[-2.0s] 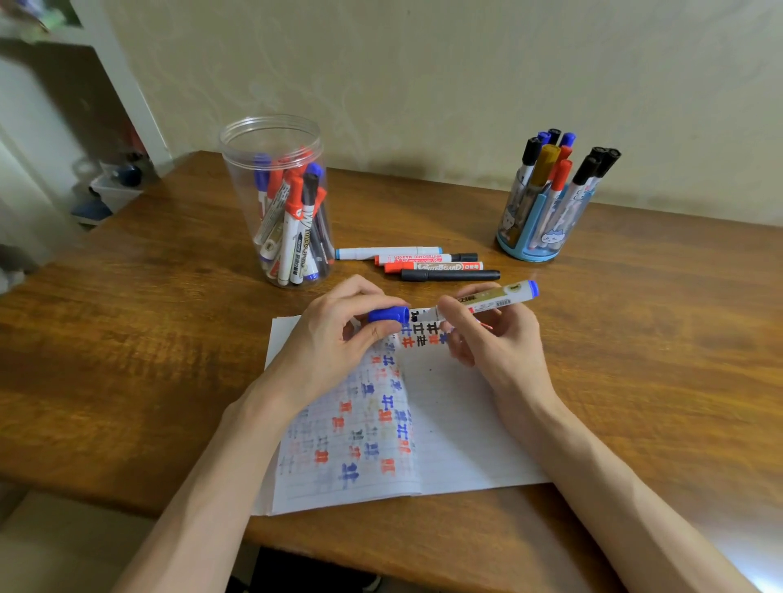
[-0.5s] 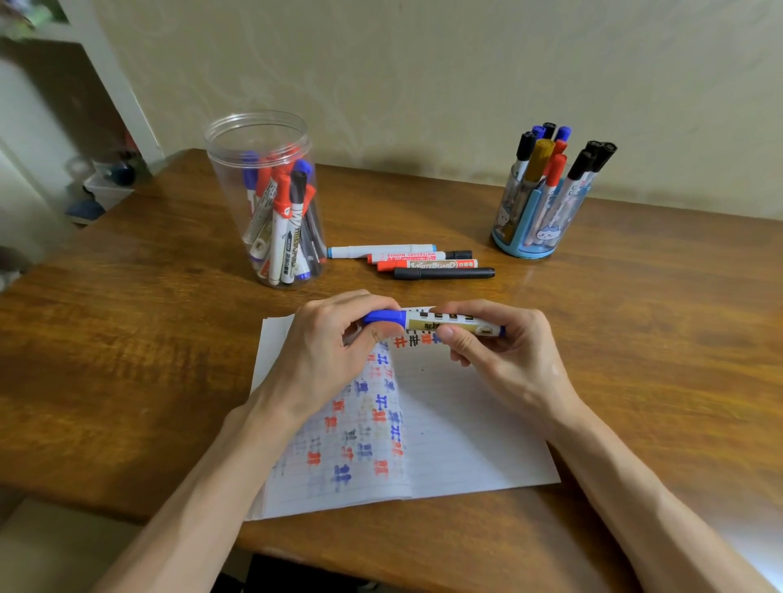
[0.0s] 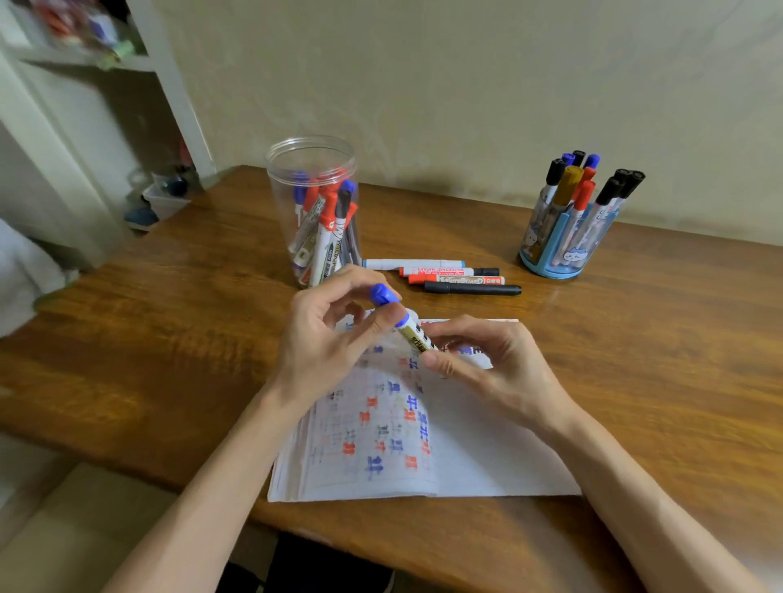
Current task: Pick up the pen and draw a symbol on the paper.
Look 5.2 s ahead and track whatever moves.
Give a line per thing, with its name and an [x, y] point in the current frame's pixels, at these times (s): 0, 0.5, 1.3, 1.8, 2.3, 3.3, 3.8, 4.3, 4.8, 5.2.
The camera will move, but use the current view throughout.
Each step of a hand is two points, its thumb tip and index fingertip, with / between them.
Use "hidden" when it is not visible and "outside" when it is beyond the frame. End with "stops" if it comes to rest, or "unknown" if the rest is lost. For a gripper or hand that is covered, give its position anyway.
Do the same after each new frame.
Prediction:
white marker with blue cap: [407, 325] [99, 451] hidden hidden hidden hidden hidden hidden hidden hidden
all-black marker: [472, 289] [472, 289] [472, 289] [472, 289] [472, 285] [542, 299] [500, 318] [478, 331] stops
left hand: [401, 302]/[394, 297] [83, 408]/[93, 402] [160, 427]/[186, 417] [431, 288]/[437, 266] [446, 287]/[442, 275] [431, 301]/[440, 293] [422, 311]/[428, 300] [421, 319]/[425, 308] stops
right hand: [429, 355]/[423, 328] [246, 405]/[214, 385] [260, 388]/[231, 380] [471, 335]/[456, 322] [473, 332]/[465, 319] [509, 291]/[498, 307] [465, 323]/[464, 326] [445, 335]/[446, 341] [447, 335]/[450, 341] [447, 338]/[452, 344]

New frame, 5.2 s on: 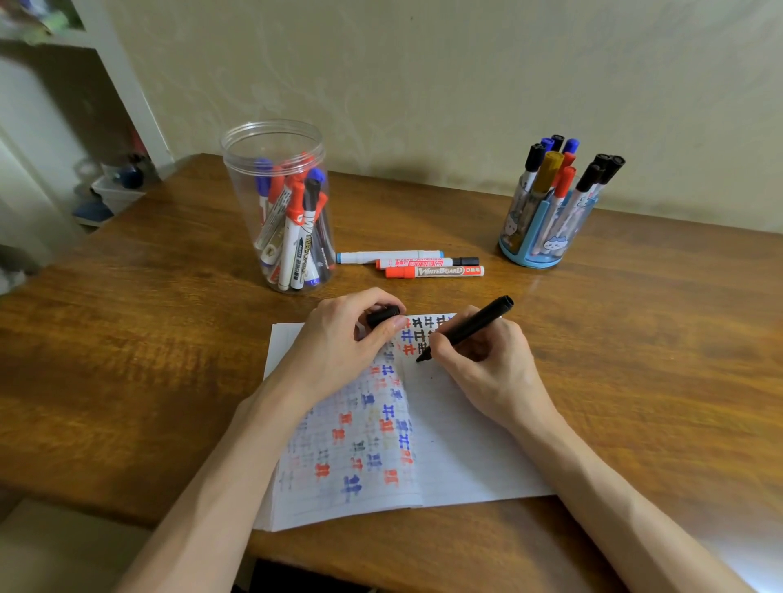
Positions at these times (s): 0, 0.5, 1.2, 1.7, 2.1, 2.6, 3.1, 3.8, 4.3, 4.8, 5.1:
all-black marker: [469, 326] [461, 332] [467, 328] [493, 312] [479, 311] [464, 315] [451, 322] [436, 318] [223, 348] hidden hidden
left hand: [401, 316]/[406, 305] [402, 318]/[407, 305] [406, 318]/[410, 298] [403, 320]/[414, 296] [411, 325]/[424, 301] [410, 325]/[422, 302] [405, 318]/[419, 296] [411, 311]/[408, 296] [193, 318]/[192, 274] outside [21, 494]/[45, 457]
right hand: [431, 336]/[436, 343] [425, 340]/[428, 347] [431, 332]/[434, 340] [458, 312]/[460, 308] [453, 311]/[454, 307] [452, 319]/[448, 307] [464, 328]/[455, 317] [450, 328]/[440, 315] [332, 364]/[300, 343] [131, 444]/[60, 448] [250, 384]/[210, 386]

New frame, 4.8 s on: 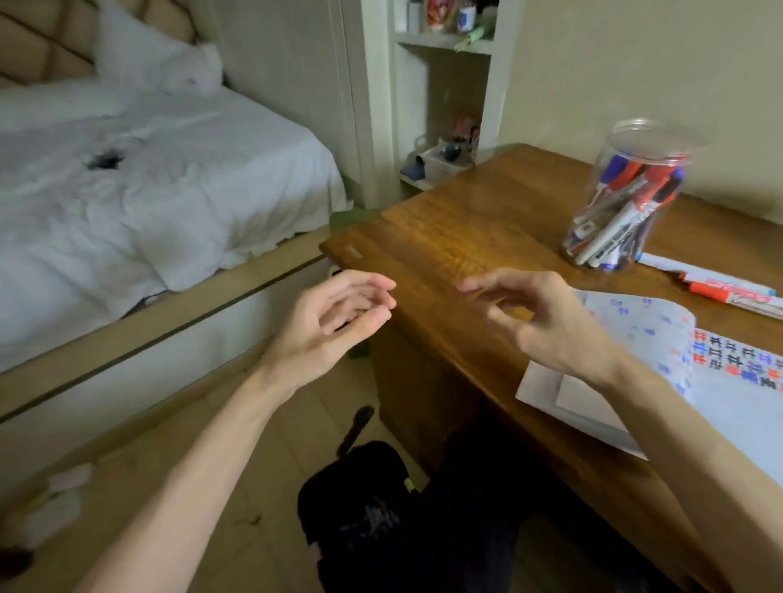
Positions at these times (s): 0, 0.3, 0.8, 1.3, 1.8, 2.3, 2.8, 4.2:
whiteboard marker with red cap: [740, 300] [740, 300] [740, 300] [740, 300] outside outside outside outside
left hand: [385, 311]/[392, 288] [458, 297]/[469, 285] [692, 316]/[701, 307] [723, 301]/[722, 271] [760, 305]/[761, 297] outside/[782, 349] [737, 291]/[739, 313] [696, 310]/[696, 305]
right hand: [488, 307]/[461, 288] [572, 308]/[547, 295] [767, 367]/[739, 346] outside/[778, 339] outside outside outside [754, 348]/[752, 357]

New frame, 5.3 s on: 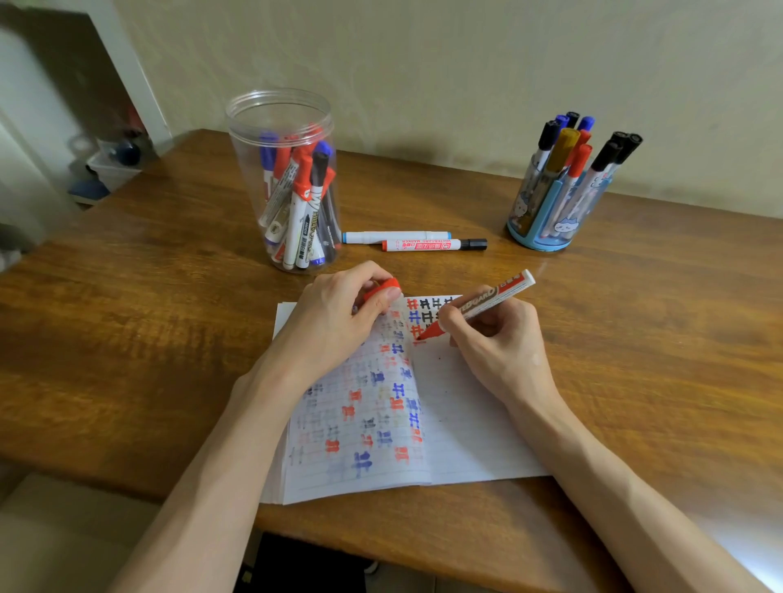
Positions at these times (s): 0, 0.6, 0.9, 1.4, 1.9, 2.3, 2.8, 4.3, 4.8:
whiteboard marker with red cap: [478, 304] [482, 302] [477, 305] [510, 286] [478, 289] [460, 291] [456, 303] [240, 1] [279, 213]
left hand: [396, 287]/[396, 281] [395, 288]/[395, 280] [396, 288]/[394, 280] [411, 307]/[412, 281] [413, 306]/[415, 281] [414, 291]/[421, 276] [418, 297]/[428, 283] outside [264, 116]/[256, 139]
right hand: [446, 311]/[445, 320] [448, 307]/[451, 315] [443, 315]/[448, 327] [476, 286]/[479, 283] [458, 291]/[460, 285] [478, 286]/[461, 285] [467, 312]/[458, 294] [389, 254]/[380, 227] [404, 261]/[392, 240]

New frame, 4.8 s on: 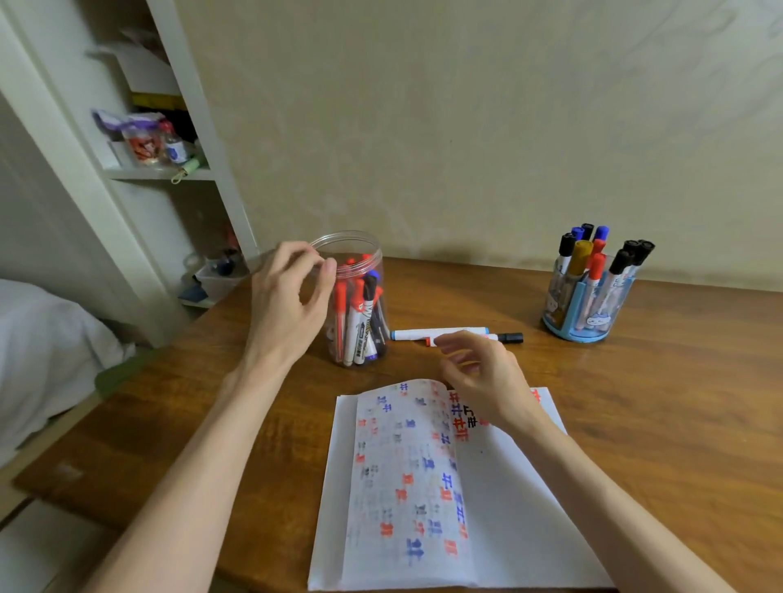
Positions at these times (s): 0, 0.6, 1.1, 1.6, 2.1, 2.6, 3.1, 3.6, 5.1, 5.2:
red-and-white marker with black cap: [485, 337] [465, 344] [506, 340] [527, 374] [546, 381] [525, 393] [523, 395] [525, 397] [516, 392] [508, 389]
left hand: [333, 260]/[326, 272] [395, 318]/[398, 303] [499, 385]/[483, 364] [494, 395]/[501, 404] [457, 378]/[473, 374] [450, 388]/[460, 361] [453, 389]/[454, 371] [456, 396]/[452, 374] [457, 404]/[463, 384] [453, 397]/[462, 378]
right hand: [444, 359]/[433, 340] [481, 349]/[481, 330] [483, 348]/[487, 357] [503, 379]/[499, 386] [516, 389]/[513, 401] [493, 406]/[493, 414] [490, 407]/[492, 416] [489, 408]/[490, 418] [498, 396]/[495, 388] [511, 381]/[493, 381]

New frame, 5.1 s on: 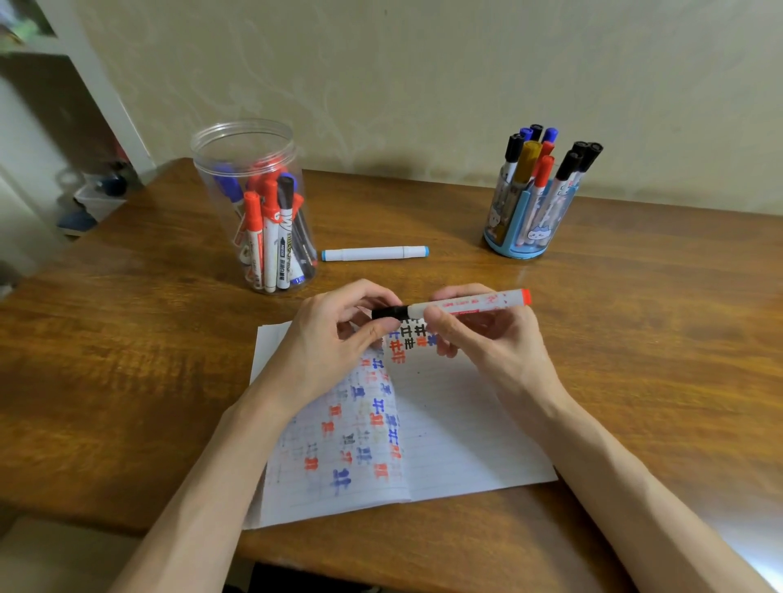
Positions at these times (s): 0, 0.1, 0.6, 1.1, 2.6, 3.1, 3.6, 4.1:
red-and-white marker with black cap: [455, 306] [447, 302] [432, 319] [430, 320] hidden hidden hidden hidden
white marker with light blue ends: [376, 253] [376, 253] [376, 253] [376, 253] [376, 253] [376, 253] [375, 253] [448, 281]
left hand: [392, 325]/[399, 303] [388, 317]/[398, 296] [384, 318]/[394, 302] [385, 317]/[395, 305] outside [359, 295]/[362, 266] [401, 260]/[395, 231] [449, 291]/[455, 268]
right hand: [437, 312]/[434, 305] [450, 296]/[432, 298] [442, 327]/[438, 310] [439, 325]/[435, 311] [117, 446]/[76, 436] [426, 322]/[408, 310] [442, 320]/[435, 301] [460, 282]/[452, 293]

